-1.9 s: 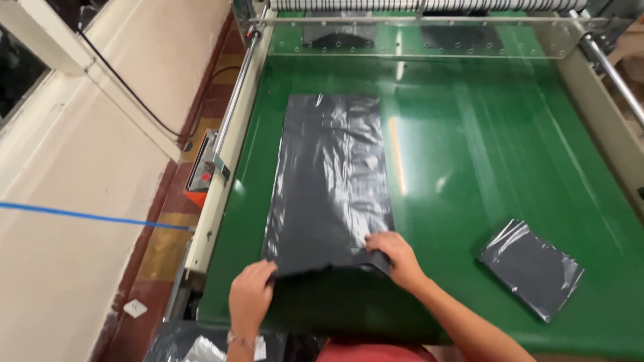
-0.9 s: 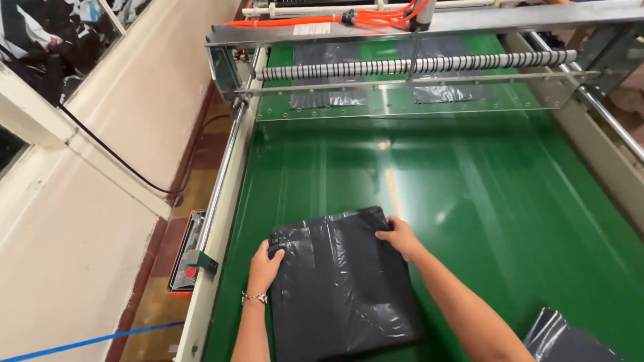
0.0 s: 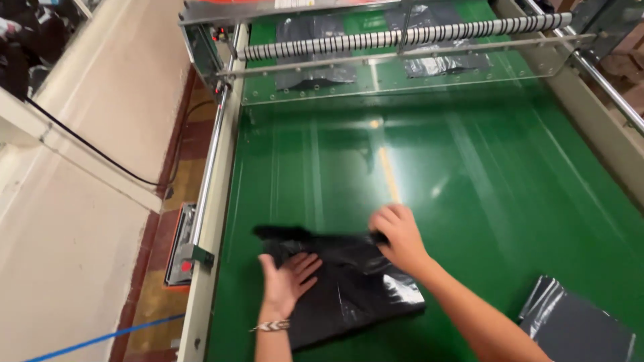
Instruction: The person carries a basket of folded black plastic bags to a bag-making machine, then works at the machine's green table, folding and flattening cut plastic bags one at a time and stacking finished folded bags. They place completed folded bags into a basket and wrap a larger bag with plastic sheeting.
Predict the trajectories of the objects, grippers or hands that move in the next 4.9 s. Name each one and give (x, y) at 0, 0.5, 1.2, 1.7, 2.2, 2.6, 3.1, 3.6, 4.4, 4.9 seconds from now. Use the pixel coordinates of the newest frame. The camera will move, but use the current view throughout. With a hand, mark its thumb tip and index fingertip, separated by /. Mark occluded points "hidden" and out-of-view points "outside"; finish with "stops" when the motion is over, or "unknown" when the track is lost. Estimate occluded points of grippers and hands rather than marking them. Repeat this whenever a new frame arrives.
black plastic bag: (340, 284) (341, 297) (333, 301) (369, 329) (379, 329) (389, 336) (594, 338) (580, 339) (576, 351) outside
left hand: (259, 256)/(305, 255) (277, 289)/(266, 282) (337, 331)/(302, 288) outside (356, 331)/(342, 347) (367, 325)/(354, 317) (564, 309)/(544, 285) (560, 306)/(533, 285) (594, 358)/(568, 320) outside
right hand: (385, 243)/(377, 232) (413, 312)/(408, 299) (359, 291)/(369, 251) outside (400, 338)/(395, 338) outside/(430, 349) (630, 346)/outside (606, 347)/outside (583, 333)/(557, 301) outside/(403, 345)

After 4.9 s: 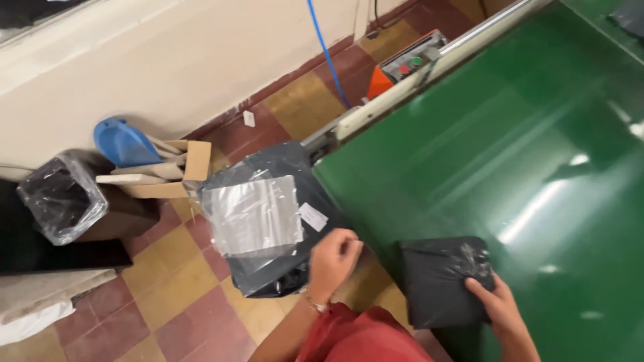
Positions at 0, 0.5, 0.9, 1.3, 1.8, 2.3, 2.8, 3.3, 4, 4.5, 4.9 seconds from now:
black plastic bag: (447, 282) (465, 284) (462, 283) (486, 319) outside outside outside outside outside outside (499, 354)
clear plastic bag: hidden hidden (230, 205) (413, 167) (518, 251) (515, 252) (498, 253) (606, 276) (535, 277) (565, 284) (550, 284)
left hand: (357, 241)/(355, 243) (274, 243)/(272, 246) (213, 198)/(212, 205) (463, 209)/(463, 211) (502, 306)/(511, 294) (512, 269)/(514, 267) (512, 192)/(506, 193) (600, 286)/(608, 301) (529, 327)/(526, 323) (583, 361)/(567, 340) (566, 349)/(560, 350)
right hand: (469, 281)/(470, 269) (485, 283)/(486, 282) (488, 283)/(488, 275) (518, 328)/(519, 317) outside outside outside outside outside outside outside

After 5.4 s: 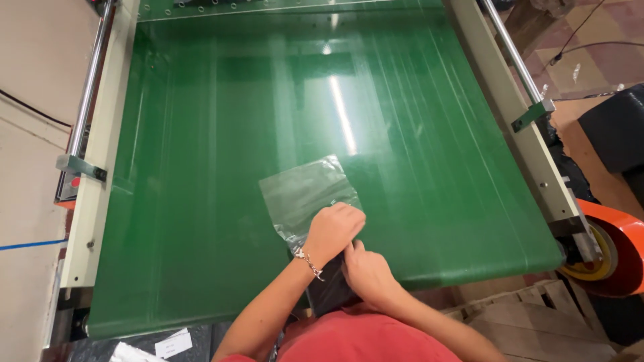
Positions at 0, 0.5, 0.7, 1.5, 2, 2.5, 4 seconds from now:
black plastic bag: (330, 282) (338, 253) (324, 234) (270, 215) (253, 227) stops
clear plastic bag: (310, 203) (312, 211) (305, 217) (276, 217) (275, 228) (275, 228) (261, 228)
left hand: (360, 219)/(355, 226) (294, 236)/(292, 237) (293, 246)/(291, 241) (283, 269)/(284, 270) (167, 352)/(157, 352) (169, 346)/(163, 346) (299, 268)/(293, 274)
right hand: (344, 259)/(346, 247) (349, 231)/(353, 219) (371, 223)/(354, 223) (307, 219)/(297, 213) (340, 238)/(336, 228) (314, 243)/(319, 228) (319, 257)/(319, 259)

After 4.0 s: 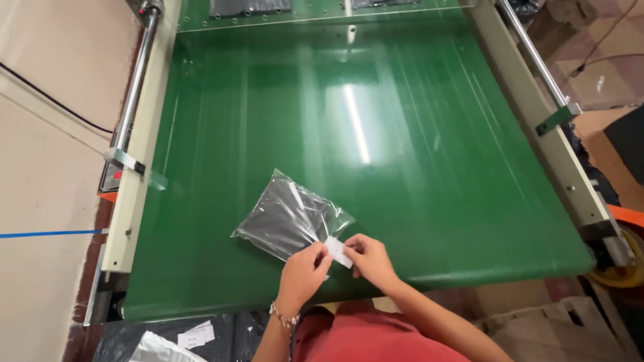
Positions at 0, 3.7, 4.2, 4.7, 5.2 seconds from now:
left hand: (328, 258)/(321, 264) outside outside outside outside

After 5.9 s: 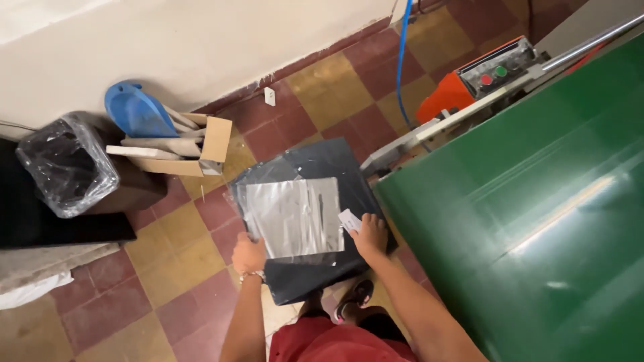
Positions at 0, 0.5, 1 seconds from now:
stack of clear plastic bags: (293, 217) (308, 205) (293, 202)
left hand: (261, 238)/(250, 238) (266, 213)/(263, 208) (251, 210)/(244, 202)
right hand: (352, 231)/(363, 220) (352, 228)/(370, 226) (325, 213)/(329, 207)

